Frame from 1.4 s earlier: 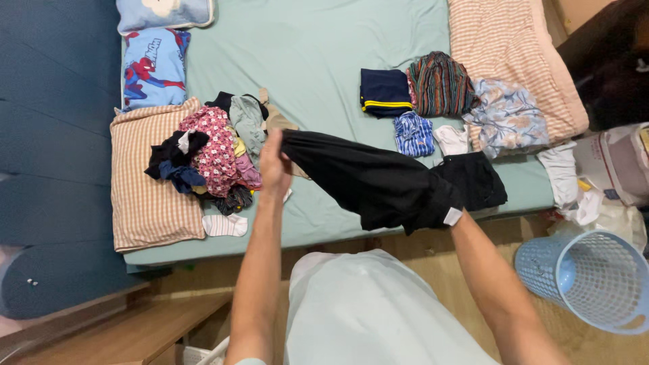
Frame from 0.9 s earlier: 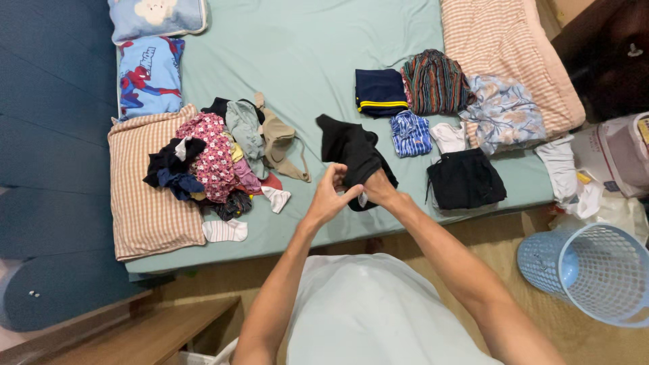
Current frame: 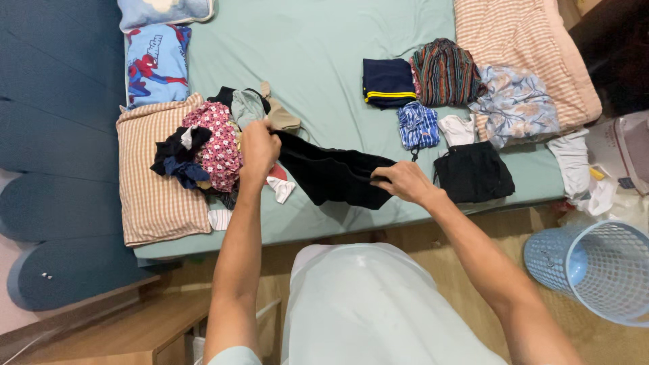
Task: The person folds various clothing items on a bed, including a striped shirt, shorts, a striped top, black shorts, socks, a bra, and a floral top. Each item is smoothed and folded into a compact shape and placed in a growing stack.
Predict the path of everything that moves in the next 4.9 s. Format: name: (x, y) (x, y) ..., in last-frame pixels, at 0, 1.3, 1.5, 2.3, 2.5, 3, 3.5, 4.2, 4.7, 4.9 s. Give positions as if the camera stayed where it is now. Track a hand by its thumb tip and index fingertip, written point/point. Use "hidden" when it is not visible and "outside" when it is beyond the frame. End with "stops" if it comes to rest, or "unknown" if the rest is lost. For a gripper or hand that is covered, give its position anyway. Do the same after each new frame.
black shorts: (335, 174) (352, 170) (324, 164) (318, 179) (329, 171) (349, 159) (374, 183) (361, 188) (361, 187) (372, 197)
left hand: (273, 133)/(273, 126) (311, 181)/(319, 172) (249, 153)/(243, 150) (253, 127)/(262, 112) (242, 134)/(251, 125) (286, 146)/(283, 143) (318, 172)/(318, 180) (324, 184)/(325, 168) (289, 171)/(295, 168) (353, 197)/(355, 199)
right hand: (373, 185)/(379, 177) (408, 135)/(398, 135) (399, 139)/(396, 152) (373, 187)/(377, 175) (388, 165)/(406, 158) (413, 136)/(415, 131) (368, 164)/(391, 160) (380, 178)/(400, 175) (380, 189)/(401, 185) (368, 196)/(388, 191)

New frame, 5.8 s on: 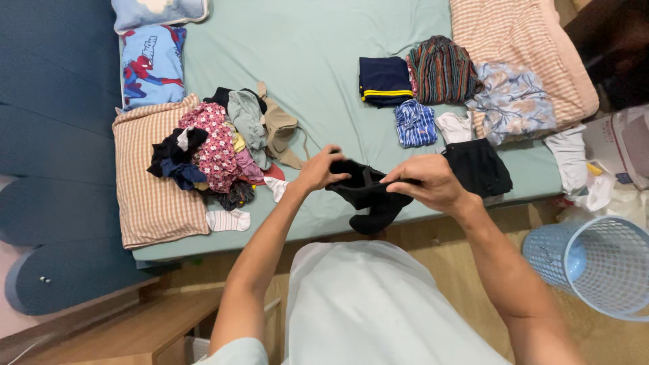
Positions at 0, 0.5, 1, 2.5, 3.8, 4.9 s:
black shorts: (369, 196) (357, 171) (362, 156) (358, 151) (374, 173) (336, 135)
left hand: (341, 178)/(340, 162) (287, 131)/(289, 123) (260, 141)/(286, 129) (313, 120)/(312, 122) (367, 167)/(361, 167) (329, 187)/(338, 162)
right hand: (389, 191)/(396, 183) (411, 192)/(428, 178) (425, 159)/(431, 149) (420, 186)/(412, 155) (380, 179)/(387, 158) (381, 166)/(368, 155)

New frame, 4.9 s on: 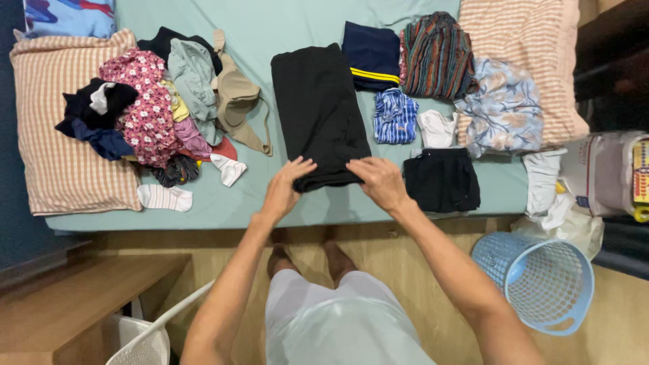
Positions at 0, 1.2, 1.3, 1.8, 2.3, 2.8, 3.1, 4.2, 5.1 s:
black shorts: (318, 117) (325, 173) (327, 176) (424, 165) (447, 161) stops
white striped ankle sock: (165, 198) (165, 198) (165, 198) (165, 198) (165, 198) (165, 198) (165, 198) (163, 186) (201, 180)
left hand: (299, 192)/(314, 166) (319, 178)/(300, 176) (325, 179)/(312, 175) (419, 174)/(413, 165) (417, 183)/(406, 174) (317, 187)/(309, 185) (267, 193)/(262, 190) (189, 181)/(185, 186) (217, 187)/(215, 185)
right hand: (364, 180)/(351, 167) (339, 178)/(351, 174) (340, 179)/(347, 175) (449, 172)/(452, 165) (459, 174)/(477, 166) (346, 199)/(351, 182) (313, 194)/(317, 177) (229, 166)/(222, 153) (227, 183)/(226, 178)

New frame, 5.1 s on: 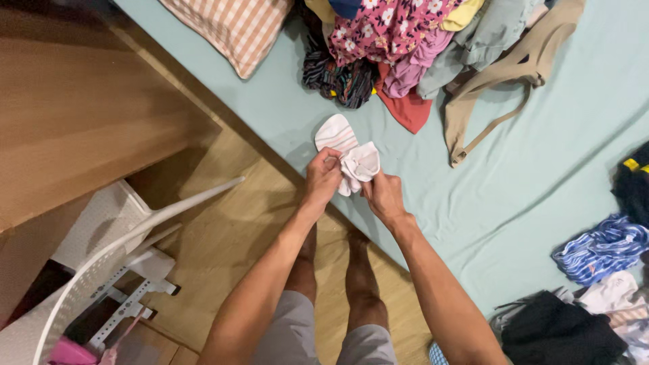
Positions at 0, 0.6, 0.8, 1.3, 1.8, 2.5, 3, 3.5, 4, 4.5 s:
white striped ankle sock: (338, 140) (357, 157) (362, 168) (366, 178) (387, 184) (392, 184) (392, 184) (395, 182) (388, 175) (389, 189)
white striped ankle sock: (361, 164) (413, 188) (415, 186) (438, 220) (433, 226) (433, 249) (413, 245) (415, 240) (389, 221) (386, 216)
left hand: (342, 164)/(344, 160) (380, 190)/(371, 179) (406, 216)/(401, 177) (393, 212)/(379, 198) (381, 193)/(369, 168) (426, 264)/(431, 245) (404, 239)/(405, 229) (391, 221)/(387, 210) (378, 213)/(378, 209) (397, 231)/(397, 221)
right hand: (361, 175)/(365, 167) (423, 196)/(425, 194) (426, 218)/(422, 218) (475, 233)/(480, 227) (432, 239)/(436, 234) (445, 255)/(442, 244) (434, 249)/(430, 239) (411, 242)/(411, 234) (388, 222)/(382, 216) (386, 220)/(390, 221)

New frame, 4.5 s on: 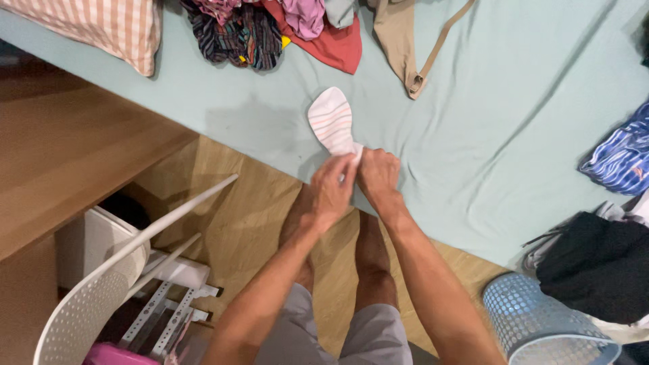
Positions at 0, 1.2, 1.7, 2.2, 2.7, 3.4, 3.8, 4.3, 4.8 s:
white striped ankle sock: (334, 122) (390, 123) (375, 161) (391, 167) (455, 212) outside outside stops
beige bra: (396, 35) (396, 35) (396, 35) (396, 35) (396, 35) (396, 35) (396, 35) (396, 35) outside
left hand: (352, 164)/(350, 154) (375, 170)/(373, 169) (375, 167)/(369, 153) (392, 150)/(390, 147) (479, 211)/(466, 203) (519, 203)/(552, 168) (509, 195)/(546, 163) (510, 201)/(548, 168) (418, 112)/(401, 103)
right hand: (356, 158)/(361, 158) (408, 164)/(388, 158) (383, 177)/(377, 182) (429, 204)/(435, 196) (475, 230)/(464, 221) outside outside (642, 203)/outside (471, 180)/(479, 171)

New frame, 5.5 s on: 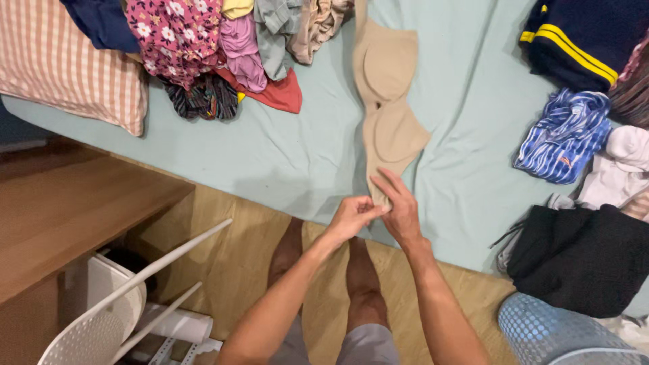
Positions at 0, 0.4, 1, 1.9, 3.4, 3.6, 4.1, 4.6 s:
beige bra: (388, 101) (383, 156) (377, 141) (237, 159) (199, 147) stops
pink floral top: (174, 39) (174, 39) (174, 39) (174, 39) (230, 32) (226, 38) (361, 201) (297, 219)
left hand: (384, 208)/(373, 217) (352, 206)/(365, 177) (357, 152)/(343, 150) (229, 189)/(229, 180) (233, 106)/(251, 98) (274, 113)/(275, 117) (274, 309)/(288, 268) (185, 342)/(145, 295)
right hand: (377, 200)/(376, 173) (394, 257)/(374, 237) (391, 149)/(418, 125) (239, 184)/(246, 168) (257, 259)/(249, 232) (317, 248)/(308, 215) (438, 216)/(385, 163) outside/(228, 344)

